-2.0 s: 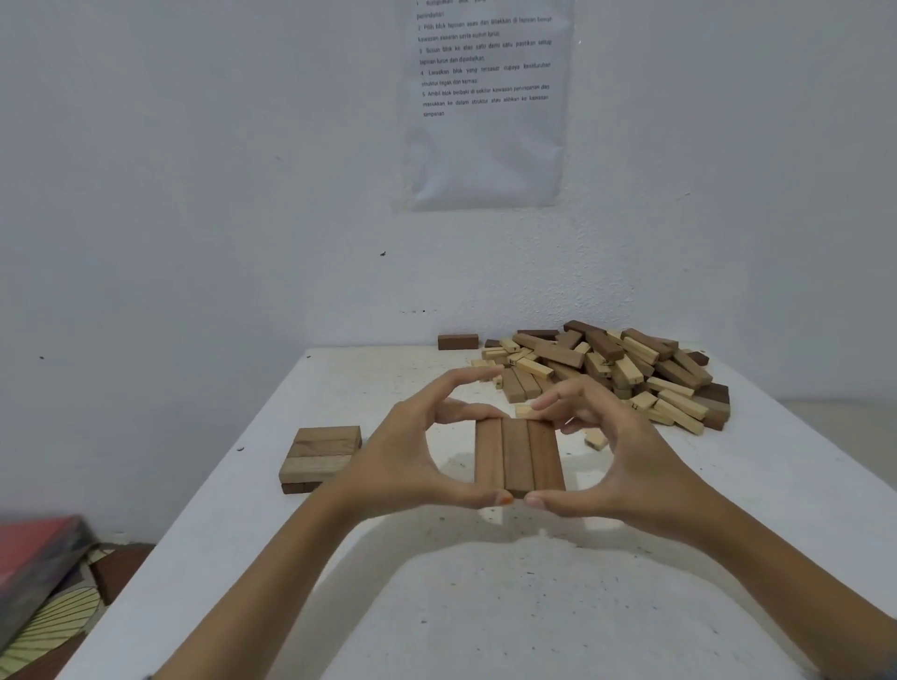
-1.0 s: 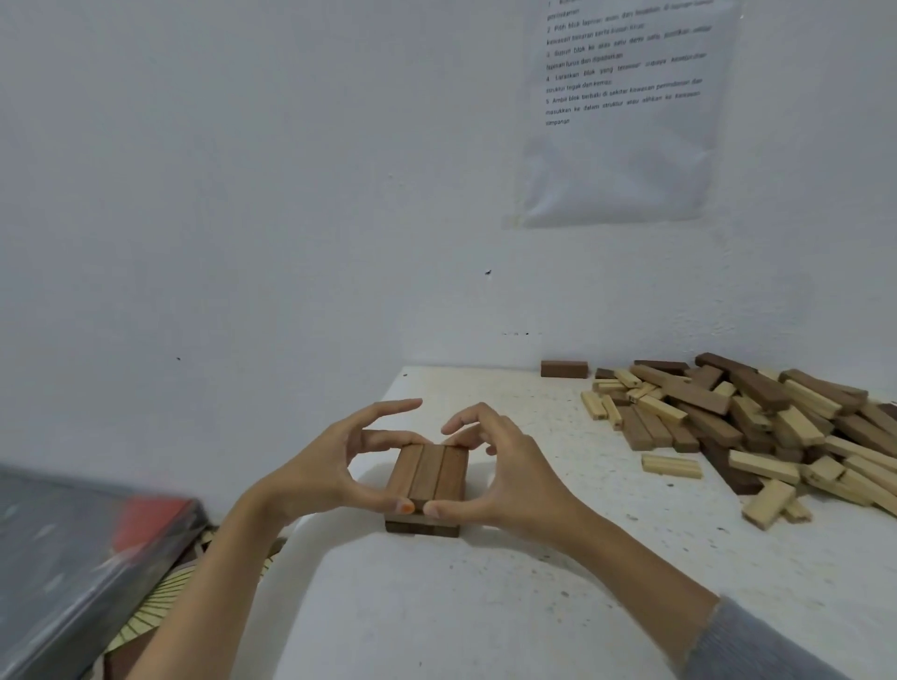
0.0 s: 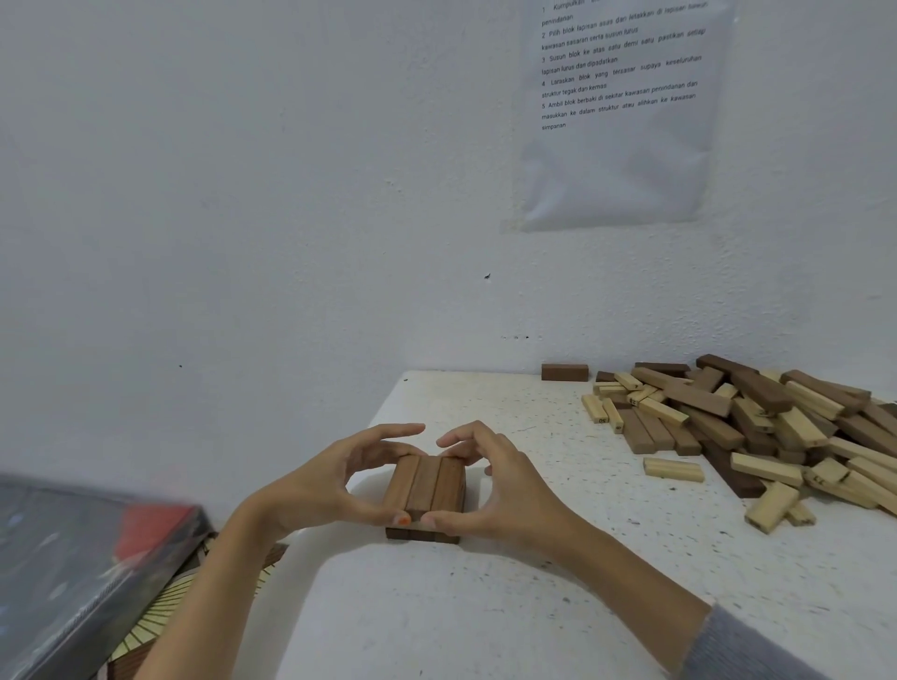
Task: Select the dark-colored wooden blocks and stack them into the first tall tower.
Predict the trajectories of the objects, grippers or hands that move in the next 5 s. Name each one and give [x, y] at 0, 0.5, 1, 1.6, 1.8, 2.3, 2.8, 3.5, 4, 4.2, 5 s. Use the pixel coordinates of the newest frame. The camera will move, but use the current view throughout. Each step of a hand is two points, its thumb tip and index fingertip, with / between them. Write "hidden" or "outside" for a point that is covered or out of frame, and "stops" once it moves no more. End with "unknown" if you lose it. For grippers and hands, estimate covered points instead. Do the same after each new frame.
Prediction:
brown wooden block: [636, 430] [636, 430] [636, 430] [636, 430] [636, 430] [636, 430] [636, 430] [640, 427] [637, 437] [603, 408] hidden
brown wooden block: [657, 429] [657, 429] [657, 429] [657, 429] [657, 429] [657, 429] [657, 429] [657, 429] [658, 437] [651, 450] [631, 443]
brown wooden block: [683, 437] [683, 437] [683, 437] [683, 437] [683, 437] [683, 437] [683, 437] [690, 433] [682, 444] [683, 449] [660, 439]
left hand: [406, 523]/[422, 430] [407, 523]/[426, 431] [409, 523]/[428, 433] [410, 525]/[428, 434] [411, 527]/[428, 431] [413, 392]/[426, 377] [649, 414]/[681, 424] [678, 454]/[660, 408] [662, 461]/[651, 417] [632, 439]/[637, 395] [612, 348]/[623, 360]
right hand: [418, 524]/[436, 445] [421, 526]/[435, 438] [421, 525]/[435, 443] [424, 525]/[441, 433] [419, 525]/[440, 422] [504, 401]/[482, 400] [759, 410]/[729, 415] [680, 438]/[680, 435] [661, 440]/[674, 436] [682, 452]/[662, 414] [629, 439]/[665, 449]

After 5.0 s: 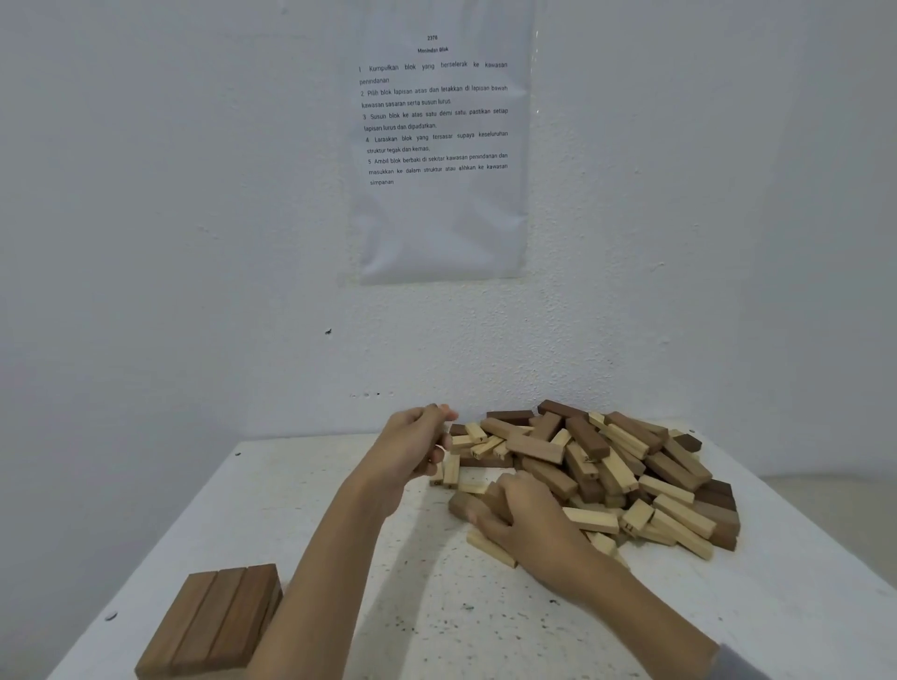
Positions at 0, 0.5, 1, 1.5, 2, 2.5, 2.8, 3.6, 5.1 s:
brown wooden block: [471, 509] [508, 507] outside outside outside outside outside [516, 673] [517, 673]
brown wooden block: [498, 501] [581, 493] [572, 649] outside outside outside outside [511, 644] [513, 643]
left hand: [448, 409]/[461, 419] [476, 421]/[493, 448] [465, 630]/[485, 623] [465, 668]/[489, 634] outside/[508, 632] outside/[492, 618] outside/[503, 612] outside/[459, 593] outside/[489, 669]
right hand: [470, 503]/[501, 513] [525, 495]/[523, 492] [508, 637]/[488, 628] [561, 623]/[522, 623] outside/[519, 618] outside/[520, 607] outside/[506, 613] outside/[548, 580] outside/[528, 673]

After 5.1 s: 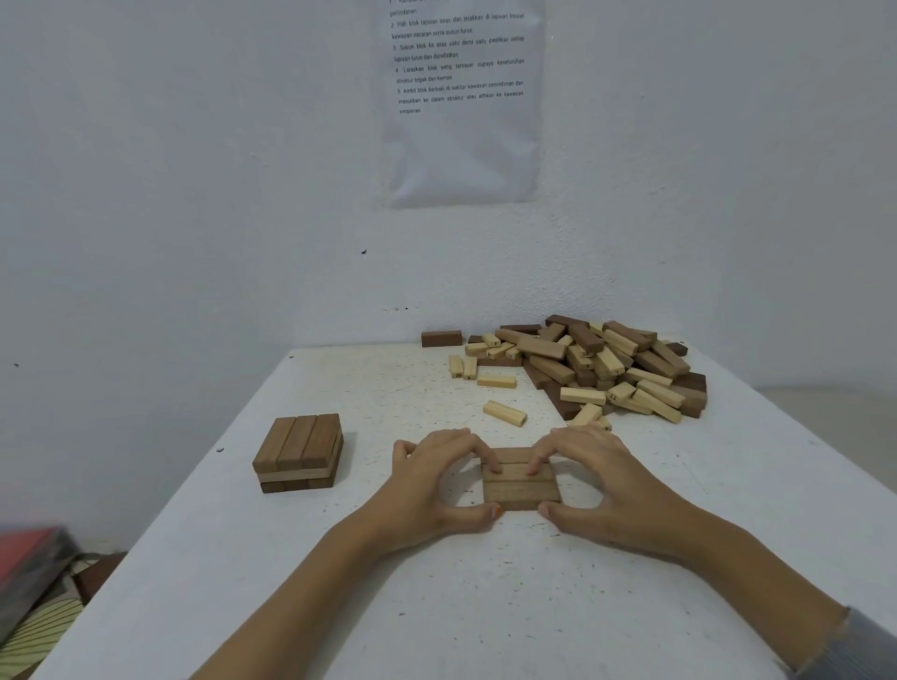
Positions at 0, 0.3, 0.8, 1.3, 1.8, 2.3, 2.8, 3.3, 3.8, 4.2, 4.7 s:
brown wooden block: [521, 495] [521, 496] [514, 485] [392, 409] [291, 421] [290, 439] stops
brown wooden block: [519, 472] [518, 472] [511, 460] [393, 384] [295, 402] [293, 419] stops
brown wooden block: [516, 456] [514, 452] [509, 438] [393, 364] [299, 388] [297, 404] stops
left hand: [505, 512]/[498, 472] [503, 511]/[494, 448] [497, 509]/[482, 418] [363, 429]/[334, 331] [269, 436]/[248, 354] [266, 453]/[254, 368] [265, 460]/[257, 376] [269, 444]/[255, 367] [232, 401]/[267, 397] [257, 402]/[298, 404] [234, 397]/[277, 392]
right hand: [538, 506]/[526, 475] [537, 510]/[523, 441] [535, 506]/[528, 420] [414, 435]/[428, 335] [309, 438]/[333, 360] [306, 451]/[332, 374] [309, 452]/[330, 381] [304, 473]/[323, 385] [320, 394]/[340, 393] [302, 405]/[331, 395] [318, 408]/[348, 391]

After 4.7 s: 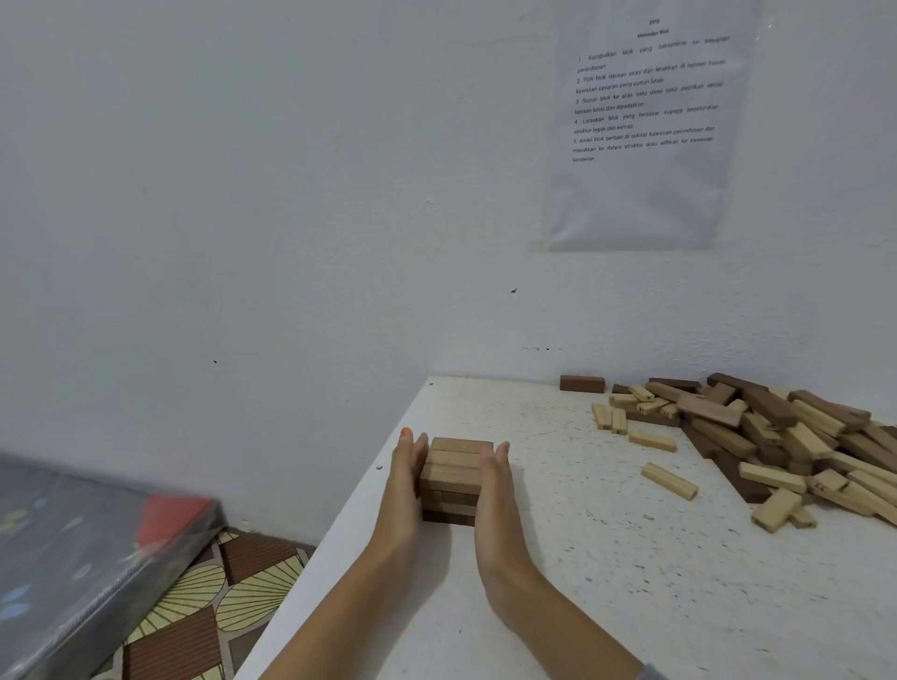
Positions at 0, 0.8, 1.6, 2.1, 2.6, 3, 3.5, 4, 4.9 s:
brown wooden block: [709, 411] [709, 411] [698, 385] [691, 369] [684, 368] [721, 351] [692, 527] [672, 592] [680, 581]
brown wooden block: [723, 439] [723, 439] [723, 439] [723, 439] [717, 422] [746, 388] [726, 549] [702, 585] [703, 583]
dark brown wooden block: [769, 407] hidden [775, 404] [829, 373] [811, 377] [794, 381] [788, 519] [771, 580] [742, 589]
left hand: [418, 426]/[446, 424] [656, 404]/[677, 386] [697, 403]/[732, 393] [702, 377]/[697, 363] [685, 357]/[696, 366] [729, 322]/[725, 311] [692, 494]/[710, 479] [676, 547]/[685, 522] [712, 629]/[682, 502]
right hand: [484, 447]/[504, 431] [758, 406]/[741, 385] [767, 412]/[794, 426] [807, 355]/[816, 362] [720, 419]/[755, 431] [731, 386]/[733, 365] [727, 506]/[712, 502] [720, 509]/[697, 517] [725, 630]/[698, 506]

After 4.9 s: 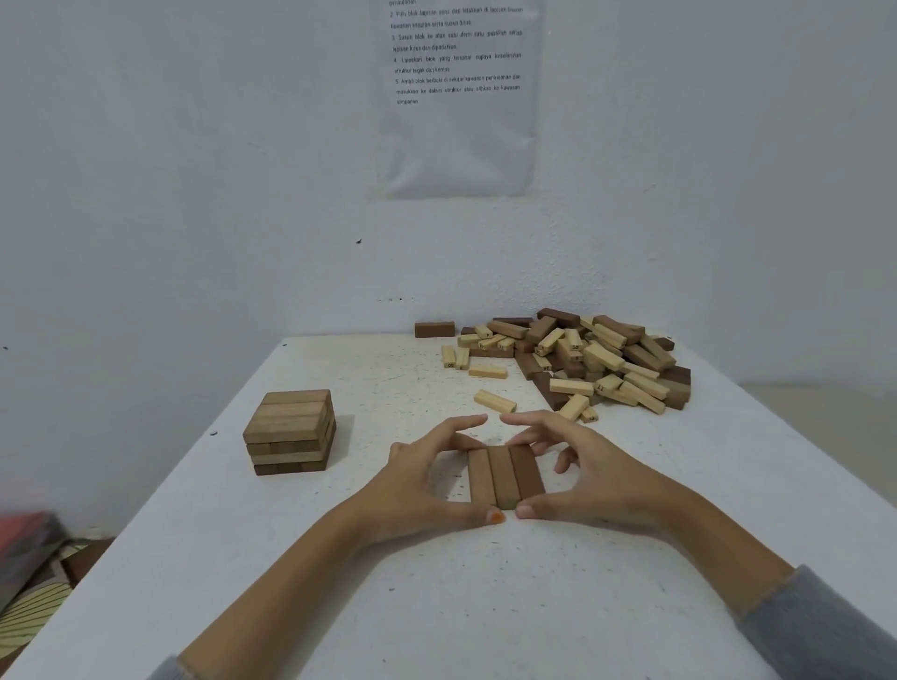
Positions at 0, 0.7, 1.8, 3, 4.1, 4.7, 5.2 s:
brown wooden block: [481, 478] [479, 481] [479, 481] [288, 355] [258, 406] stops
brown wooden block: [503, 477] [503, 481] [502, 481] [320, 355] [282, 403] stops
dark brown wooden block: [527, 474] [526, 478] [527, 478] [347, 352] [305, 400] stops
left hand: [503, 510]/[489, 415] [505, 513]/[487, 411] [497, 521]/[487, 413] [308, 397]/[295, 267] [266, 432]/[273, 344] [266, 440]/[277, 351] [270, 438]/[281, 355]
right hand: [513, 509]/[500, 415] [511, 516]/[499, 414] [510, 522]/[500, 418] [321, 397]/[323, 294] [277, 431]/[290, 358] [278, 441]/[291, 364] [279, 437]/[297, 355]

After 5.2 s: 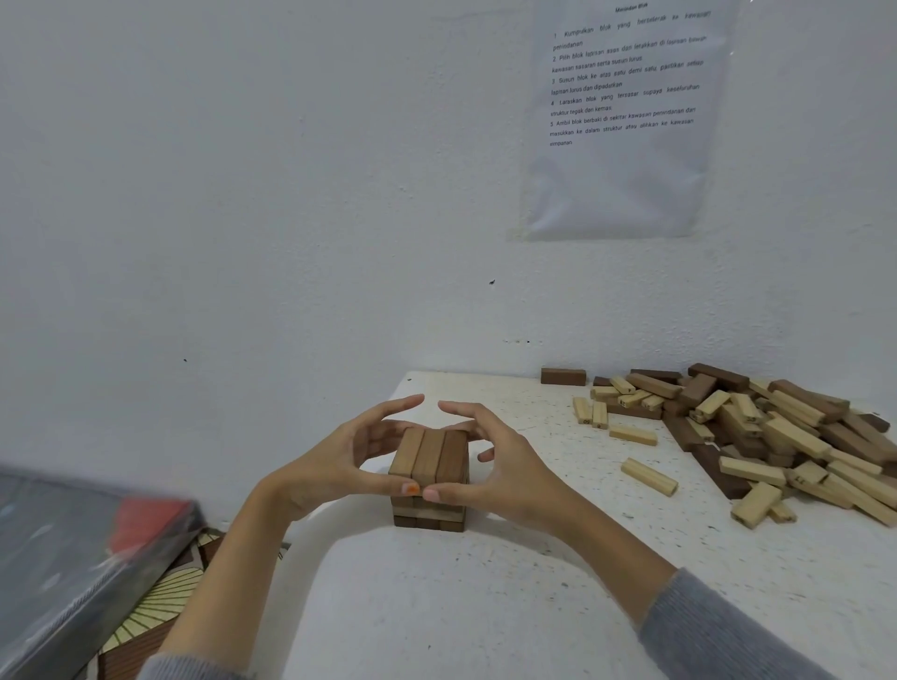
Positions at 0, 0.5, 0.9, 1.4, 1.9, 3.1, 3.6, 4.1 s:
brown wooden block: [697, 391] [697, 391] [697, 391] [697, 391] [697, 391] [711, 376] [681, 339] [706, 319]
dark reddish-brown wooden block: [719, 376] [719, 376] [719, 376] [719, 376] [719, 376] [719, 376] [717, 373] [737, 357]
brown wooden block: [805, 401] [805, 401] [805, 401] [805, 401] [805, 401] [816, 386] [798, 369] [779, 351]
left hand: [412, 490]/[424, 401] [413, 492]/[425, 404] [423, 464]/[421, 384] [485, 357]/[516, 348] [739, 343]/[768, 344] [723, 375]/[712, 357] [694, 331]/[697, 340] [715, 308]/[716, 309]
right hand: [423, 492]/[440, 403] [425, 491]/[442, 404] [428, 476]/[451, 386] [582, 339]/[533, 357] [880, 334]/[836, 330] [759, 381]/[776, 389] [716, 372]/[743, 376] [742, 355]/[741, 338]

